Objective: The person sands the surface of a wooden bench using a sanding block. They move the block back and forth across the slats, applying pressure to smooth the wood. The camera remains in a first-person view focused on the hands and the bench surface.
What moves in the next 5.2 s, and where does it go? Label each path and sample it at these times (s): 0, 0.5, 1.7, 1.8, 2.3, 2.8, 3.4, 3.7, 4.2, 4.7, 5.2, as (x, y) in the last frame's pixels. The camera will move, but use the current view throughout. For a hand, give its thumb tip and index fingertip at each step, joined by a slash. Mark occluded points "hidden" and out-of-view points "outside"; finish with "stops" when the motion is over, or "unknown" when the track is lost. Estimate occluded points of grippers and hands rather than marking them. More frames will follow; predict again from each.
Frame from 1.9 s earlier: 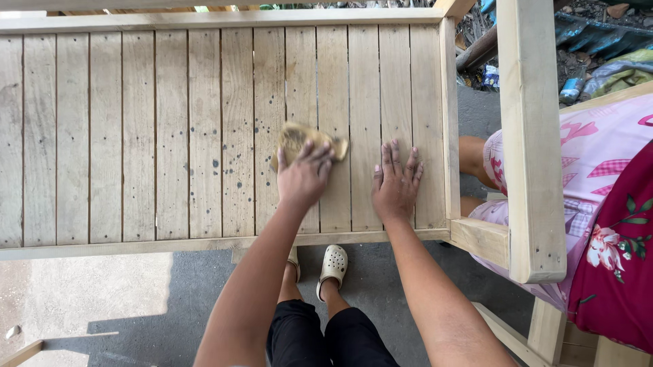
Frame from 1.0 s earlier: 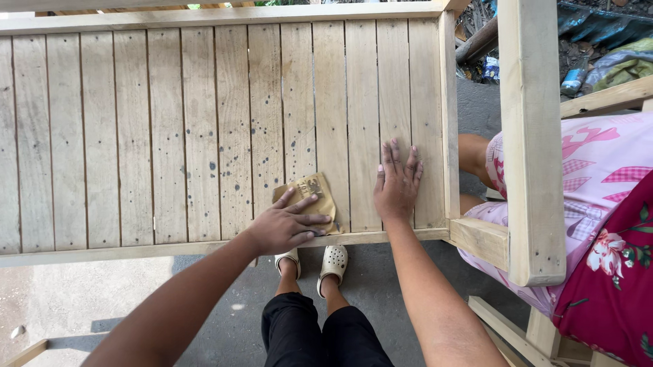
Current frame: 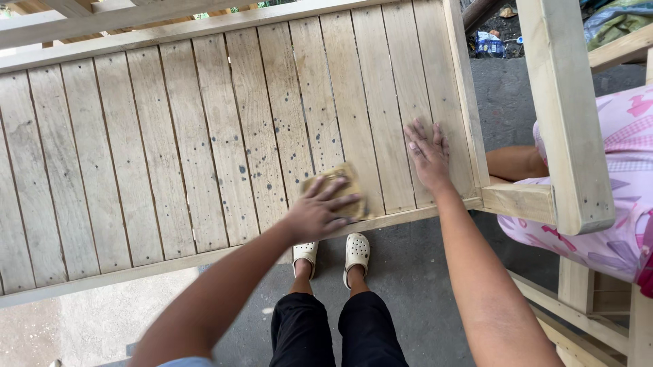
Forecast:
tan folded sandpaper sheet: (335, 194) (401, 184) (351, 192) (379, 187) (368, 190) (326, 185) (320, 154) (329, 147) (328, 138) (314, 70) (308, 106)
left hand: (347, 222)/(352, 217) (419, 212)/(420, 206) (364, 223)/(371, 214) (391, 220)/(395, 212) (386, 221)/(389, 214) (333, 212)/(341, 207) (333, 185)/(337, 173) (359, 165)/(359, 144) (358, 150)/(358, 132) (350, 79)/(341, 56) (341, 113)/(332, 92)
right hand: (407, 145)/(403, 127) (404, 149)/(410, 127) (394, 162)/(412, 134) (397, 162)/(413, 135) (395, 162)/(413, 135) (390, 160)/(411, 135) (379, 159)/(393, 133) (373, 144)/(377, 117) (381, 140)/(382, 120) (376, 151)/(382, 125) (362, 105)/(361, 80)

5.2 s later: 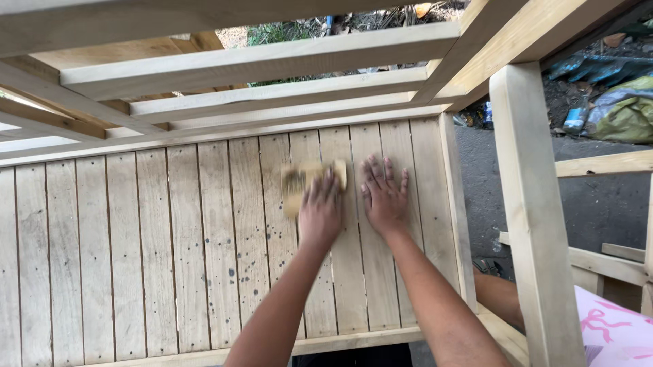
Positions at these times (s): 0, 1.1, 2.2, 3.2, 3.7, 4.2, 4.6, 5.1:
tan folded sandpaper sheet: (311, 186) (311, 207) (320, 153) (362, 211) (358, 228) (358, 224) (362, 225) (358, 201)
left hand: (342, 196)/(336, 173) (339, 205)/(330, 188) (347, 152)/(344, 135) (269, 182)/(252, 167) (273, 185)/(255, 170) (273, 186)/(253, 170) (278, 186)/(259, 169) (287, 188)/(267, 172)
right hand: (364, 186)/(365, 161) (353, 190)/(353, 165) (363, 183)/(362, 162) (342, 230)/(350, 196) (340, 225)/(334, 199) (347, 235)/(333, 210) (340, 228)/(335, 201) (347, 207)/(339, 179)

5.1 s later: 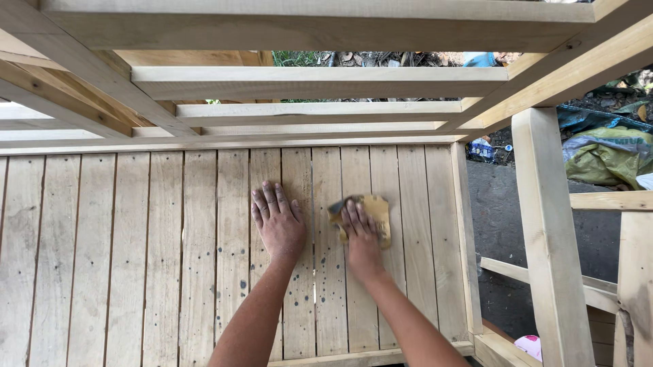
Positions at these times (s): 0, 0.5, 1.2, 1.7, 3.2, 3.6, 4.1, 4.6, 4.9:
tan folded sandpaper sheet: (361, 219) (344, 232) (329, 200) (332, 184) (350, 187) (349, 220) (371, 175) (362, 188) (357, 233)
left hand: (293, 201)/(273, 183) (292, 201)/(281, 181) (282, 197)/(276, 177) (290, 198)/(284, 178) (300, 202)/(294, 179) stops
right hand: (349, 224)/(344, 196) (333, 241)/(324, 214) (314, 216)/(312, 188) (319, 200)/(318, 176) (323, 198)/(341, 169) (328, 231)/(339, 194) (350, 169)/(360, 171) (351, 195)/(352, 202) (348, 220)/(349, 223)

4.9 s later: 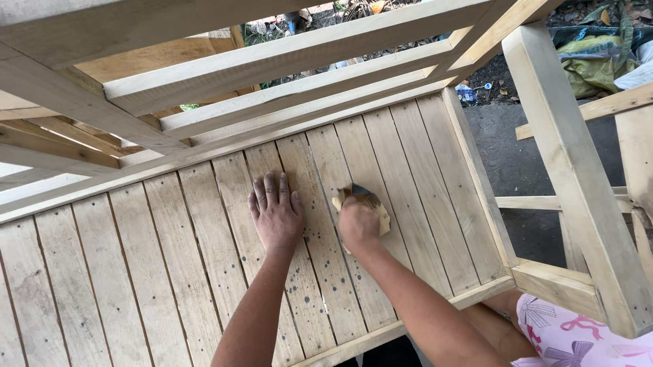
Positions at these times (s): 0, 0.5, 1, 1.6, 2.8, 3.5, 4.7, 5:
tan folded sandpaper sheet: (361, 209) (353, 183) (321, 242) (314, 193) (295, 202) (296, 209) (316, 281) (304, 230)
left hand: (294, 193)/(280, 173) (295, 195)/(282, 175) (293, 221)/(293, 186) (340, 202)/(342, 185) (325, 181)/(324, 189) (326, 179)/(323, 187) (344, 251)/(341, 254) (332, 205)/(332, 205)
right hand: (349, 198)/(351, 201) (341, 182)/(345, 189) (328, 257)/(323, 241) (373, 197)/(381, 190) (346, 195)/(344, 168) (342, 197)/(343, 170) (344, 193)/(345, 167) (345, 190)/(346, 163)

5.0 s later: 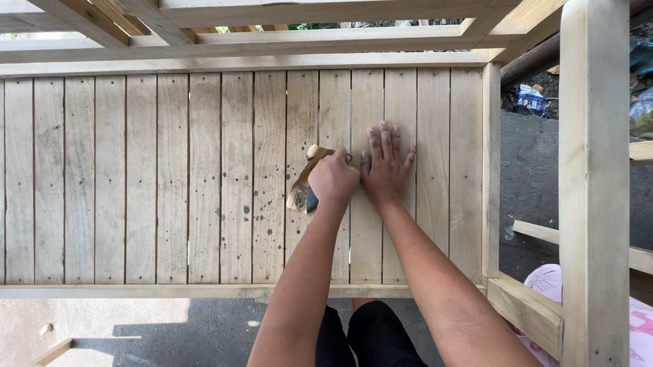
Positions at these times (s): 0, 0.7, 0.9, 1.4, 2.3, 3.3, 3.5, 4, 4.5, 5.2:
tan folded sandpaper sheet: (311, 179) (310, 236) (313, 183) (316, 183) (312, 210) (313, 231) (309, 209) (298, 207) (299, 230) (296, 205)
left hand: (345, 164)/(346, 164) (349, 216)/(348, 215) (350, 167)/(351, 165) (350, 170)/(352, 171) (348, 221)/(348, 222) (346, 241)/(347, 241) (344, 234)/(339, 235) (332, 230)/(330, 231) (326, 241)/(324, 248) (331, 223)/(330, 225)
right hand: (364, 154)/(374, 127) (363, 200)/(374, 172) (368, 196)/(376, 170) (370, 187)/(379, 162) (376, 184)/(381, 157) stops

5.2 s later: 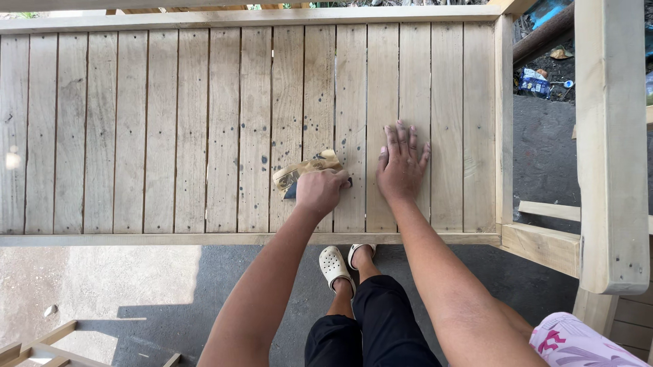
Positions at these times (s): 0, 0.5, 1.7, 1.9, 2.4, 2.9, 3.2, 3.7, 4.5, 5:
tan folded sandpaper sheet: (307, 174) (323, 185) (318, 164) (324, 203) (313, 194) (305, 174) (308, 207) (314, 192) (311, 129) (316, 152)
left hand: (341, 192)/(340, 195) (357, 201)/(354, 202) (355, 178)/(354, 180) (359, 199)/(359, 198) (349, 196)/(347, 198) (339, 182)/(338, 186) (347, 197)/(345, 197) (352, 190)/(351, 188) (350, 124)/(346, 128) (348, 149)/(346, 152)
right hand: (386, 151)/(391, 126) (378, 150)/(390, 121) (376, 167)/(389, 141) (377, 168)/(390, 141) (375, 172)/(387, 145) (372, 175)/(387, 147) (372, 175)/(386, 147) (370, 160)/(383, 133) (376, 156)/(384, 133) (378, 157)/(385, 133)

